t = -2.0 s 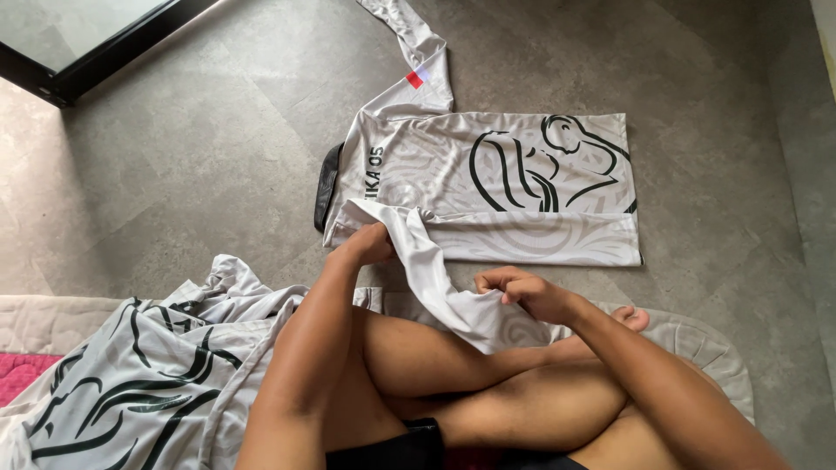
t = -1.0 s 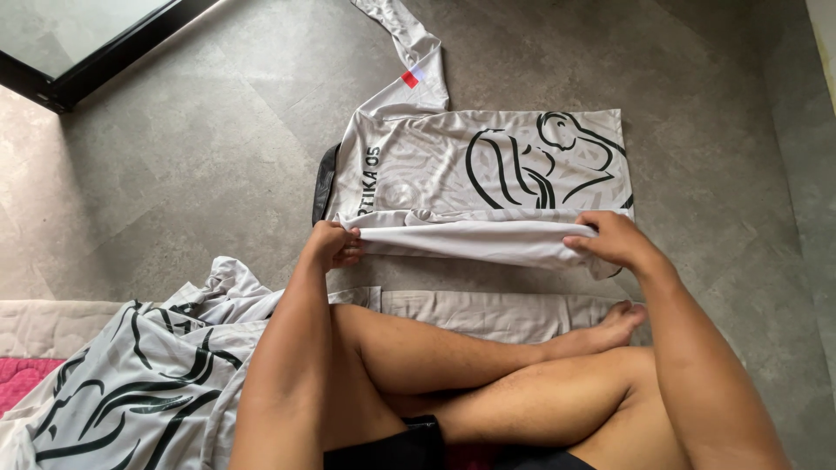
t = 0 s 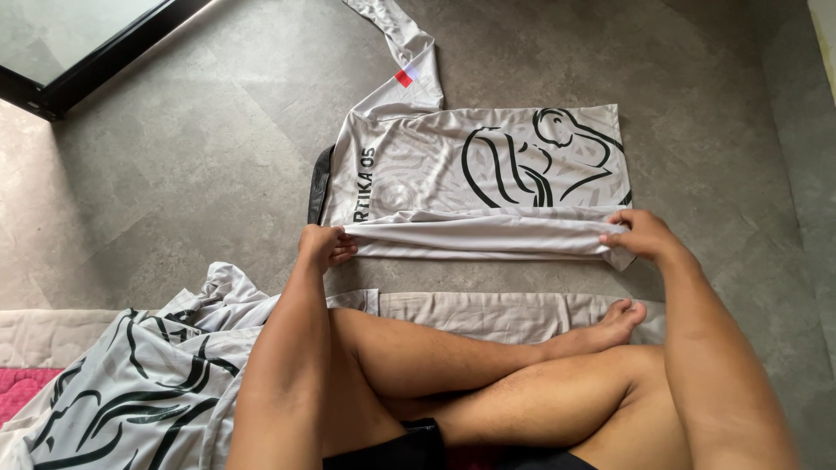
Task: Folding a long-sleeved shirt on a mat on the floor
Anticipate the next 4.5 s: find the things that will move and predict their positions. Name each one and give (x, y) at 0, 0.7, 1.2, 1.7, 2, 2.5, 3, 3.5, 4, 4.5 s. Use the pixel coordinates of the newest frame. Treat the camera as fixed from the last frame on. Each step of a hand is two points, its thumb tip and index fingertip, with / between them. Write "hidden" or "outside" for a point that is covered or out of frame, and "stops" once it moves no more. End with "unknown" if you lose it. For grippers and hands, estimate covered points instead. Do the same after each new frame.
left hand: (342, 227)/(349, 238) (336, 236)/(340, 250) (335, 240)/(338, 252) (335, 239)/(327, 248) (330, 248)/(331, 258) (352, 244)/(343, 246) stops
right hand: (600, 243)/(605, 224) (628, 227)/(654, 197) (628, 223)/(664, 186) (625, 237)/(662, 194) (627, 231)/(658, 194) (533, 222)/(527, 196) (419, 217)/(417, 197) (422, 193)/(423, 183) (428, 199)/(428, 180) (483, 201)/(477, 181)

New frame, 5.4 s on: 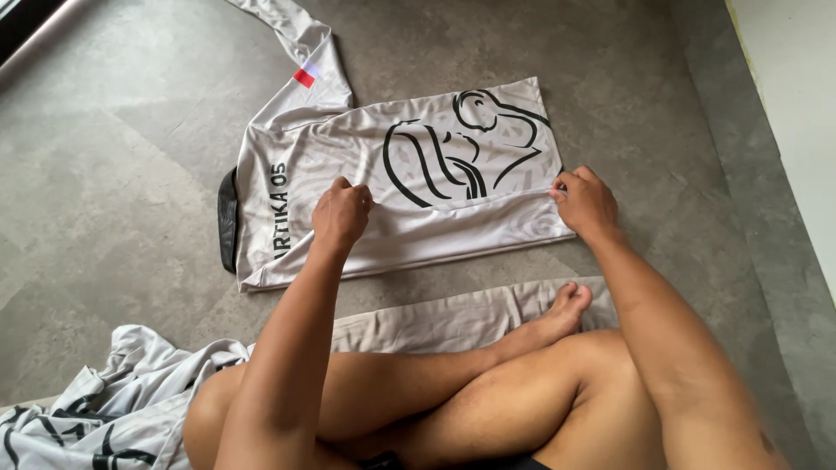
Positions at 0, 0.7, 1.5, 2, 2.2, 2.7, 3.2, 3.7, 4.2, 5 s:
white long-sleeved shirt with black print: (396, 191) (397, 190) (391, 195) (389, 196) (389, 194) (392, 194) (394, 195) (392, 208) (402, 241) (404, 245)
left hand: (366, 206)/(367, 204) (365, 239)/(355, 228) (252, 286)/(233, 311) (244, 284)/(238, 296) (242, 283)/(236, 287) (242, 285)/(234, 283) (241, 286)/(237, 283) (232, 296)/(230, 297) (244, 346)/(239, 349) (247, 334)/(189, 316)
right hand: (554, 197)/(554, 192) (523, 223)/(529, 211) (556, 233)/(575, 223) (556, 237)/(571, 245) (558, 235)/(576, 256) (563, 238)/(570, 235) (569, 226)/(575, 225) (574, 234)/(584, 237) (587, 268)/(600, 267) (583, 279)/(605, 286)

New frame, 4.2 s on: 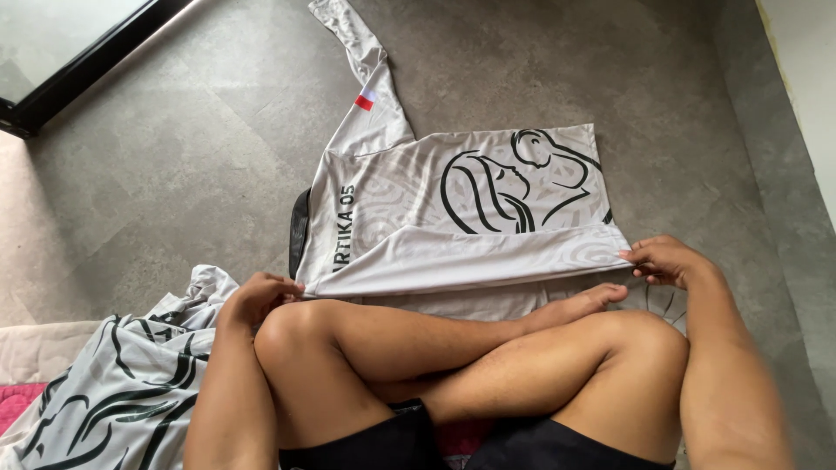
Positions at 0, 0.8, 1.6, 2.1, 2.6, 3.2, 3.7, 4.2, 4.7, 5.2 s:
left hand: (303, 289)/(299, 291) (309, 277)/(261, 258) (335, 142)/(326, 138) (357, 146)/(342, 130) (397, 174)/(376, 141) (386, 161)/(373, 138) (334, 141)/(332, 137) (330, 159)/(329, 158) (332, 196)/(324, 197) (382, 142)/(358, 118)
right hand: (618, 260)/(631, 259) (614, 267)/(634, 275) (582, 137)/(573, 120) (541, 146)/(545, 121) (539, 169)/(534, 146) (578, 149)/(585, 117) (584, 136)/(579, 128) (600, 158)/(591, 156) (601, 197)/(595, 191) (591, 199)/(584, 184)

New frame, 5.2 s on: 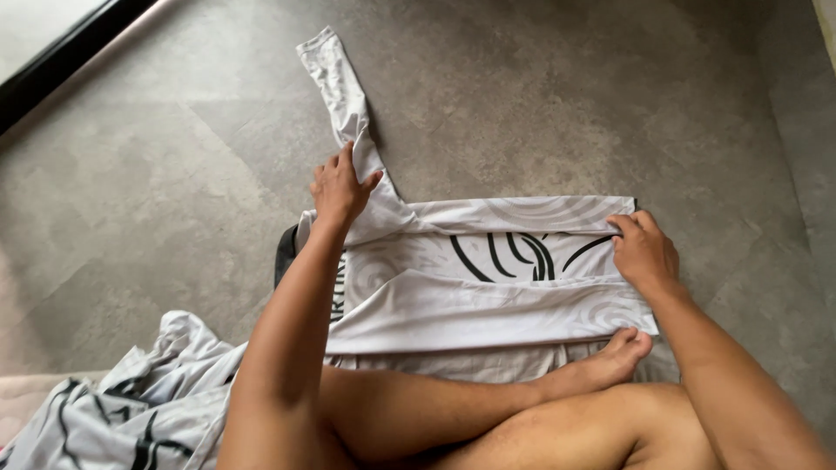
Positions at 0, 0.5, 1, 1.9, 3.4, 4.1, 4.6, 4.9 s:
white long-sleeved shirt with black print: (468, 268) (465, 269) (463, 281) stops
left hand: (377, 174)/(349, 144) (366, 161)/(376, 154) (421, 312)/(403, 264) (373, 279)/(369, 262) (312, 256)/(314, 234) (313, 252)/(298, 222) (311, 261)/(294, 232) (311, 261)/(306, 232)
right hand: (617, 241)/(609, 222) (614, 236)/(608, 224) (608, 248)/(606, 228) (607, 248)/(607, 228) (632, 234)/(646, 221) (633, 236)/(624, 210) (639, 243)/(624, 218) (636, 242)/(622, 220)

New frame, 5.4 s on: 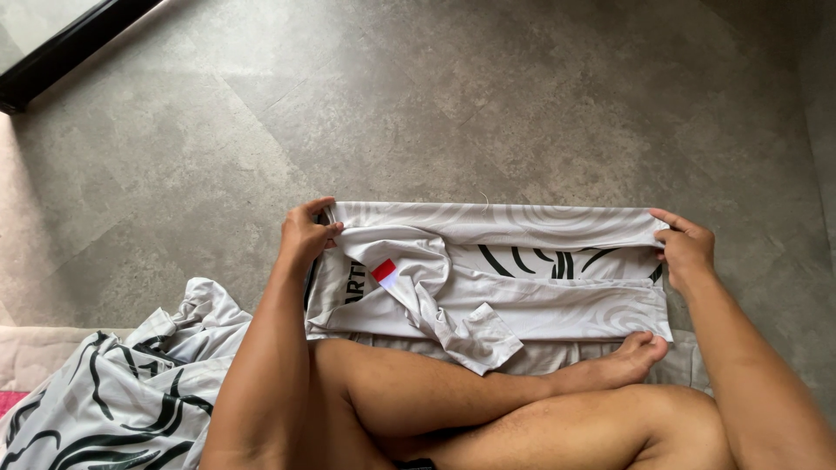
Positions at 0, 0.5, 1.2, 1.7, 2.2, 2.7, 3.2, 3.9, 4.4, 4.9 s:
left hand: (343, 228)/(335, 199) (343, 225)/(341, 199) (425, 242)/(417, 210) (420, 241)/(394, 206) (407, 236)/(379, 204) (403, 236)/(380, 201) (338, 198)/(332, 188) (331, 200)/(326, 201) stops
right hand: (655, 235)/(650, 210) (649, 226)/(649, 206) (583, 228)/(595, 193) (564, 247)/(571, 212) (601, 245)/(621, 211) (598, 244)/(619, 208) (599, 245)/(621, 207) (597, 245)/(621, 207) (587, 234)/(614, 202) (466, 354)/(478, 315)

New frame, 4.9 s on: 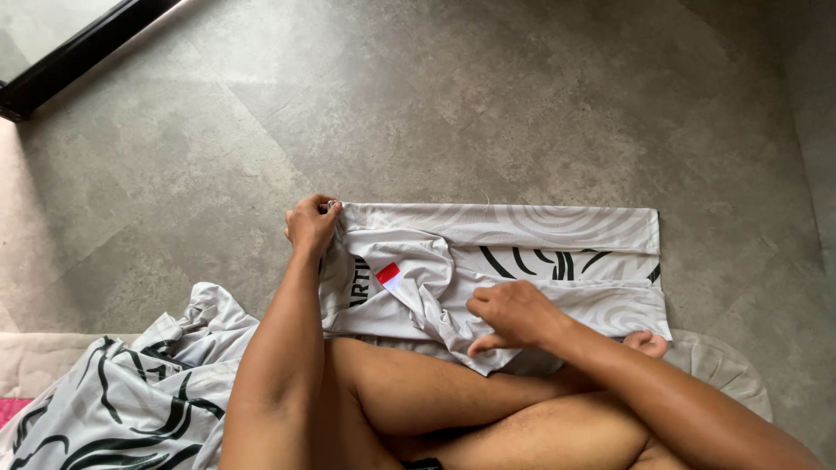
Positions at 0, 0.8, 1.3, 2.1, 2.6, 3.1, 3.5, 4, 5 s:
left hand: (338, 206)/(335, 202) (339, 207)/(337, 203) (339, 208)/(337, 203) (339, 206)/(336, 199) (335, 207)/(344, 202) (352, 214)/(352, 211) (354, 212)/(347, 210) (349, 207)/(347, 208) (353, 202)/(351, 204)
right hand: (470, 352)/(481, 314) (551, 235)/(551, 219) (571, 309)/(560, 251) (593, 245)/(597, 219) (606, 236)/(612, 242) (612, 250)/(634, 230) (651, 242)/(660, 225) (667, 223)/(655, 219) (653, 229)/(654, 210)

